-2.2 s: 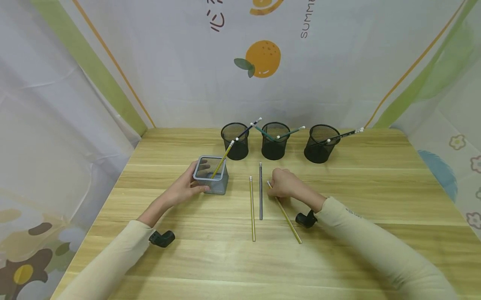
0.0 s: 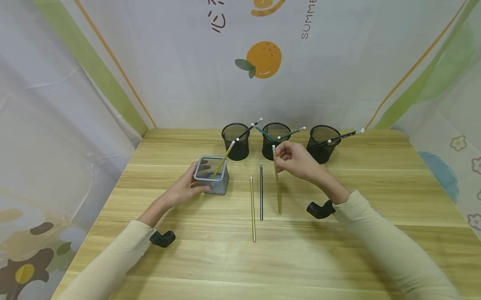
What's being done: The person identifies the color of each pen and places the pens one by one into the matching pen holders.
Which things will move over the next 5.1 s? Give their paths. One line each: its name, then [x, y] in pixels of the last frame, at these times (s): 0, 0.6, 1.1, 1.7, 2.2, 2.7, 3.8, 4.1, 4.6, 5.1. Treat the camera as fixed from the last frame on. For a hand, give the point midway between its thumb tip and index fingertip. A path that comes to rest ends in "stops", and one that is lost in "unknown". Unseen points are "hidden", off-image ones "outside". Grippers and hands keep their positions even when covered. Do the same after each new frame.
yellow pencil with white eraser: [277, 179] [269, 165] [265, 156] [262, 150] [258, 144] [244, 140] [222, 148] [219, 152] [221, 175] [221, 175]
right hand: [273, 159] [270, 148] [266, 141] [265, 134] [261, 129] [246, 126] [221, 135] [216, 140] [219, 138] [234, 142]

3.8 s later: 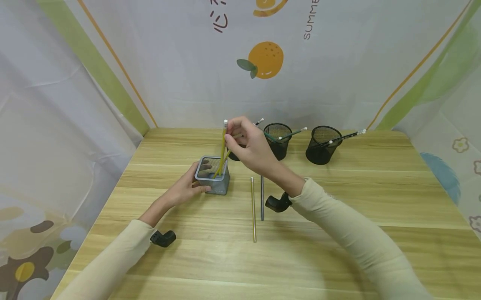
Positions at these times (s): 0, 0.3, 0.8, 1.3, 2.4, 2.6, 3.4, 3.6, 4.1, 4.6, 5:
yellow pencil with white eraser: [223, 148] [220, 152] [222, 175] stops
dark blue pencil with white eraser: [262, 193] [262, 193] [262, 193] [262, 193] [262, 193] [262, 193] [262, 193] [262, 193] [262, 192] [269, 191] [274, 191]
right hand: [222, 135] [217, 140] [221, 138] [235, 142] [255, 159] [257, 160] [258, 164] [260, 169] [260, 173] [263, 173] [268, 175]

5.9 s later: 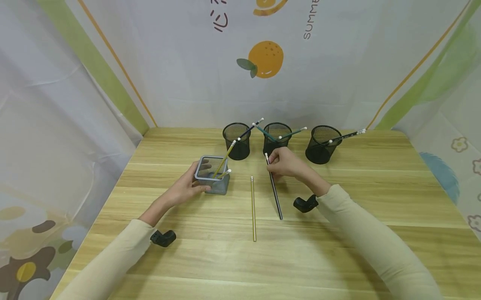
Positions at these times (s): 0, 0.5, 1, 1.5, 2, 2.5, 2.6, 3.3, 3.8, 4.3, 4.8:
dark blue pencil with white eraser: [274, 186] [270, 179] [267, 175] [263, 169] [259, 157] [257, 148] [257, 146] [254, 134] [254, 122] [250, 119] [247, 121]
right hand: [266, 167] [262, 159] [259, 156] [256, 151] [253, 142] [252, 134] [253, 132] [252, 121] [252, 110] [249, 107] [245, 108]

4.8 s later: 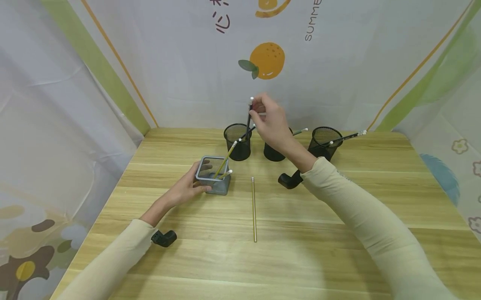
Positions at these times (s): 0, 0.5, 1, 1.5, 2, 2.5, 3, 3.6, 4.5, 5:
right hand: [247, 109] [243, 110] [245, 114] [250, 123] [253, 137] [254, 148] [251, 161] [251, 176] [249, 191] [253, 190]

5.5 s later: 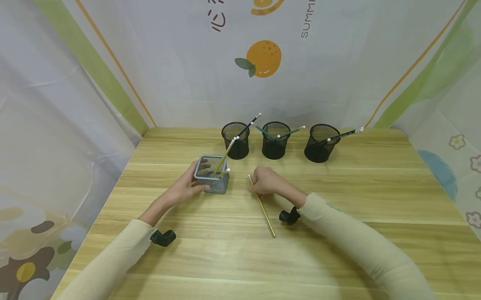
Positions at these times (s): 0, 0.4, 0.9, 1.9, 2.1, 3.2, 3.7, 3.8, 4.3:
yellow pencil with white eraser: [262, 206] [263, 201] [265, 196] [265, 186] [265, 183] [260, 166] [255, 153] [254, 151] [251, 141]
right hand: [251, 189] [252, 184] [255, 177] [257, 166] [257, 164] [258, 151] [255, 140] [254, 139] [253, 129]

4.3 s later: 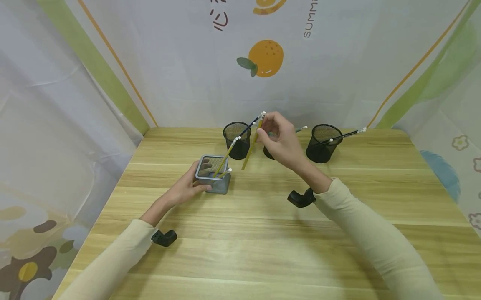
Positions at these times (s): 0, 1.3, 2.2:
yellow pencil with white eraser: [253, 141] [228, 133] hidden
right hand: [255, 129] [227, 122] unknown

